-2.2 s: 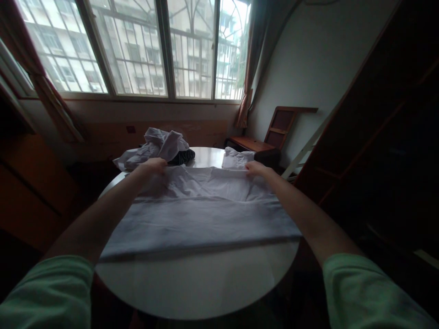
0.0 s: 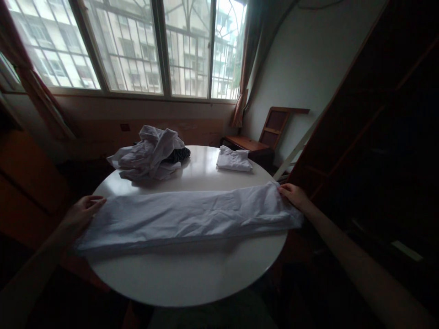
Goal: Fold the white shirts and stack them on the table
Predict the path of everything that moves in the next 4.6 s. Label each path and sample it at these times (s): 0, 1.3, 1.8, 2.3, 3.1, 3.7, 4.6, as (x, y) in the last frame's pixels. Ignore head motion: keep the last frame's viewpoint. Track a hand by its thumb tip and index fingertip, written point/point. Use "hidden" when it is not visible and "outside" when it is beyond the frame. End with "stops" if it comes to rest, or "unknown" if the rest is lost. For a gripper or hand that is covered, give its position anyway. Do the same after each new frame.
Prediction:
right hand: (277, 188)/(277, 190) (268, 186)/(270, 188) (267, 190)/(269, 194) (269, 193)/(271, 199) (272, 198)/(276, 202) (274, 202)/(276, 209) (213, 187)/(207, 183)

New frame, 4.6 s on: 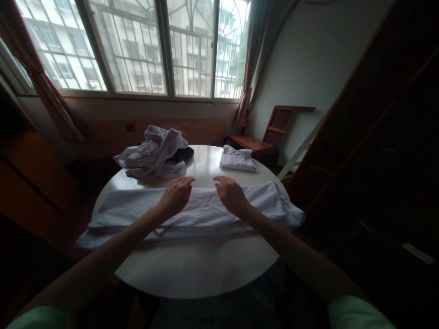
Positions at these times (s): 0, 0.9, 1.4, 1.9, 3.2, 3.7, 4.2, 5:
left hand: (190, 190)/(195, 183) (129, 200)/(124, 192) unknown
right hand: (217, 186)/(211, 182) (258, 194)/(257, 187) (276, 182)/(270, 181) (267, 186)/(273, 192) (265, 183)/(264, 185) unknown

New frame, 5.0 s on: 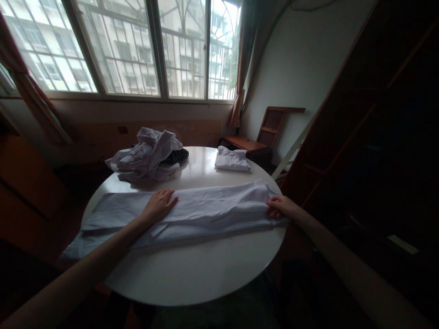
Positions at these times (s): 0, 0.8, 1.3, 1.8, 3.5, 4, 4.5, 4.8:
white shirt: (189, 215) (190, 216) (190, 216) (190, 216) hidden (200, 210) (218, 207) (216, 208)
left hand: (177, 198)/(174, 193) (175, 198)/(173, 193) (211, 205)/(212, 195) (153, 201)/(154, 193) unknown
right hand: (263, 202)/(268, 207) (271, 202)/(276, 201) (208, 206)/(205, 195) (250, 195)/(249, 188) (165, 214)/(165, 195) (163, 215)/(163, 203) unknown

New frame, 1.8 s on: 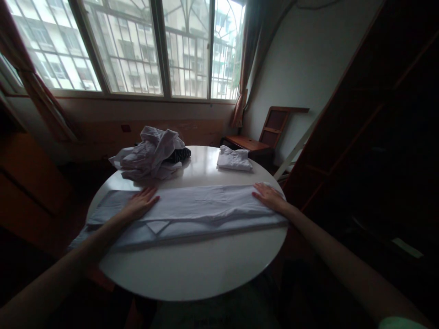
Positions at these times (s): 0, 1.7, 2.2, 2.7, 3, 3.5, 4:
white shirt: (192, 214) hidden (202, 208) (221, 206) (219, 206) stops
right hand: (252, 194)/(251, 187) (168, 211)/(168, 193) (166, 212)/(166, 200) unknown

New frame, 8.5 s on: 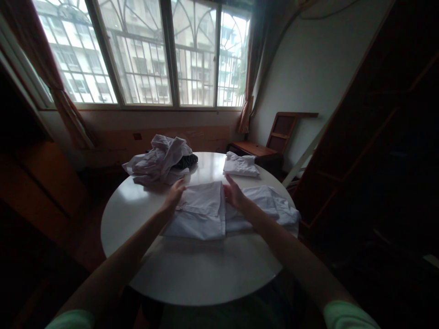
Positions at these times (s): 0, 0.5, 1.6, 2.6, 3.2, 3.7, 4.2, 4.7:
right hand: (222, 177)/(213, 189) (218, 202)/(218, 203) (222, 192)/(223, 186) (205, 208)/(205, 197) (256, 193)/(263, 186) (284, 190)/(285, 198) (285, 206)/(291, 208) (288, 204)/(288, 203)

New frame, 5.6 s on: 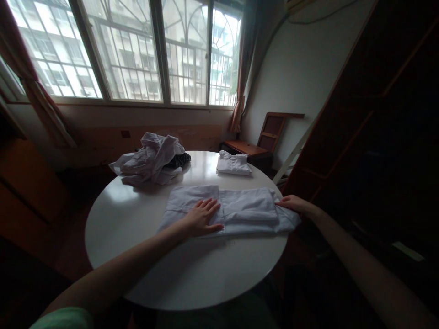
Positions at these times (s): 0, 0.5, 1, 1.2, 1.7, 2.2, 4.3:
white shirt: (225, 211) (225, 211) (225, 211) (225, 211) (224, 206) (201, 217) (198, 203)
left hand: (223, 229)/(221, 206) (223, 229)/(221, 206) (223, 229)/(221, 206) (223, 228)/(222, 209) (230, 246)/(231, 218) (224, 261)/(224, 253) (180, 191)/(181, 197)
right hand: (272, 203)/(281, 207) (279, 197)/(282, 200) (279, 204)/(284, 216) (280, 210)/(283, 217) (263, 170)/(263, 171) (169, 186)/(178, 190) (216, 186)/(214, 193)

